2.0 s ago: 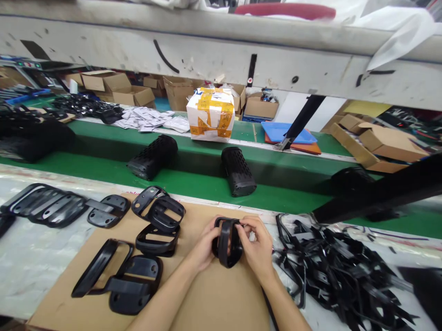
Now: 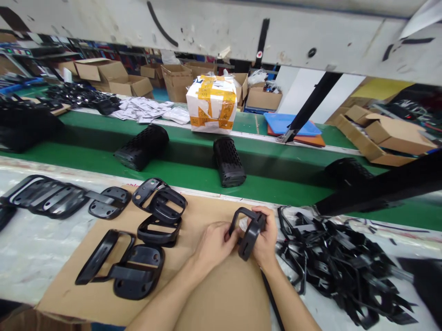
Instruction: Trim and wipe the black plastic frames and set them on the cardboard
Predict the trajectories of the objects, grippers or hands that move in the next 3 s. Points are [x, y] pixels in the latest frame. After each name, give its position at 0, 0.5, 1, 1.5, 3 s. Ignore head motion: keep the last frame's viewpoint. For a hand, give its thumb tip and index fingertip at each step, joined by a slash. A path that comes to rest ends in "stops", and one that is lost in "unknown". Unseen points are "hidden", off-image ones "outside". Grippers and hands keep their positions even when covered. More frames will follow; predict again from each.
black plastic frame with handle: [247, 232] [241, 236] [225, 229] [226, 230] [231, 229]
mallet with white wrapped head and black handle: [269, 292] [269, 292] [257, 259] [263, 260] [240, 275]
left hand: [238, 230]/[230, 243] [236, 233]/[231, 239] [208, 222]/[216, 207] [213, 226]/[216, 207] [215, 225]/[216, 207]
right hand: [247, 219]/[252, 211] [246, 223]/[242, 215] [260, 273]/[251, 252] [272, 281]/[262, 260] [245, 296]/[245, 272]

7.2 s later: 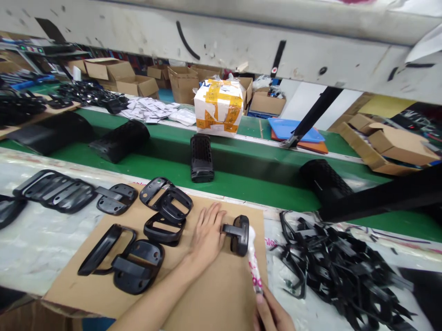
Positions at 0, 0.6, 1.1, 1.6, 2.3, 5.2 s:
black plastic frame with handle: [238, 234] [229, 230] [222, 252] [230, 245] [244, 251] hidden
mallet with white wrapped head and black handle: hidden [258, 256] [274, 280] stops
left hand: [219, 229]/[227, 212] [218, 221]/[225, 216] [221, 222]/[223, 230] [228, 223]/[227, 224] [231, 228]/[228, 250] unknown

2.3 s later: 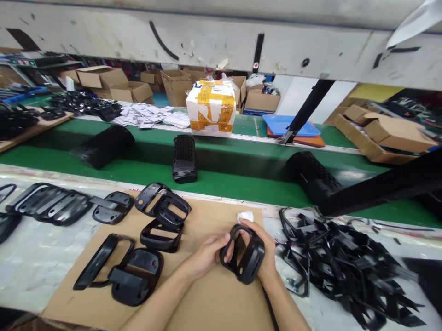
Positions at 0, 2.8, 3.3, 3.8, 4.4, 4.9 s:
black slotted plastic frame: [150, 196] hidden hidden [229, 222] [235, 227] [237, 232]
black U-shaped handle strip: hidden hidden [291, 225] [291, 234] [240, 232] [242, 233]
right hand: [242, 230]/[238, 223] [274, 221]/[266, 216] [299, 207]/[294, 207] [273, 206]/[268, 204] [252, 216]/[252, 216] [251, 215]/[253, 216]

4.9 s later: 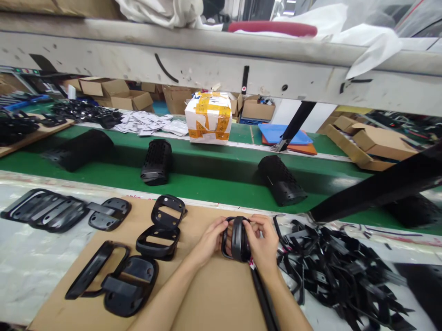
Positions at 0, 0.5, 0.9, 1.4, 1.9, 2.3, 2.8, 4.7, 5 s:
black slotted plastic frame: [233, 238] [231, 242] [233, 243] [232, 240] [229, 241] [229, 242] [233, 242] [244, 240] [242, 241]
black U-shaped handle strip: [238, 238] [226, 243] [226, 243] [229, 246] [232, 248] [231, 248] [239, 246] [243, 240] [239, 239]
left hand: [232, 221]/[233, 223] [230, 220]/[230, 225] [231, 224]/[233, 232] [229, 230]/[225, 229] [225, 214]/[223, 229] [224, 212]/[222, 231] [226, 216]/[225, 229] [240, 237]/[232, 245] [234, 237]/[230, 251]
right hand: [246, 221]/[248, 221] [242, 225]/[242, 226] [242, 226]/[239, 224] [239, 225]/[234, 219] stops

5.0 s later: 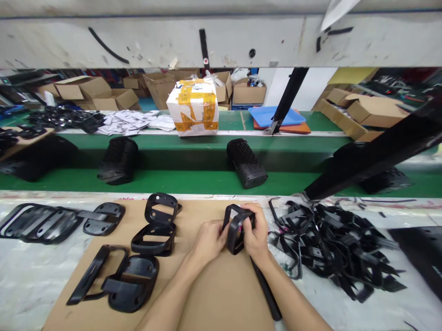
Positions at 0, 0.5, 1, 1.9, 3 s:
mallet with white wrapped head and black handle: [262, 280] [262, 280] [262, 280] [248, 249] [242, 269]
black slotted plastic frame: [238, 228] [232, 235] [236, 240] [227, 227] [229, 229]
black U-shaped handle strip: [235, 227] [228, 238] [233, 236] [217, 225] [218, 226]
left hand: [230, 226]/[228, 239] [224, 220]/[218, 232] [230, 234]/[223, 244] [212, 223]/[215, 203] [212, 223]/[217, 210]
right hand: [245, 213]/[241, 208] [233, 217]/[228, 216] [239, 229]/[234, 223] [257, 267]/[244, 242] [246, 284]/[239, 264]

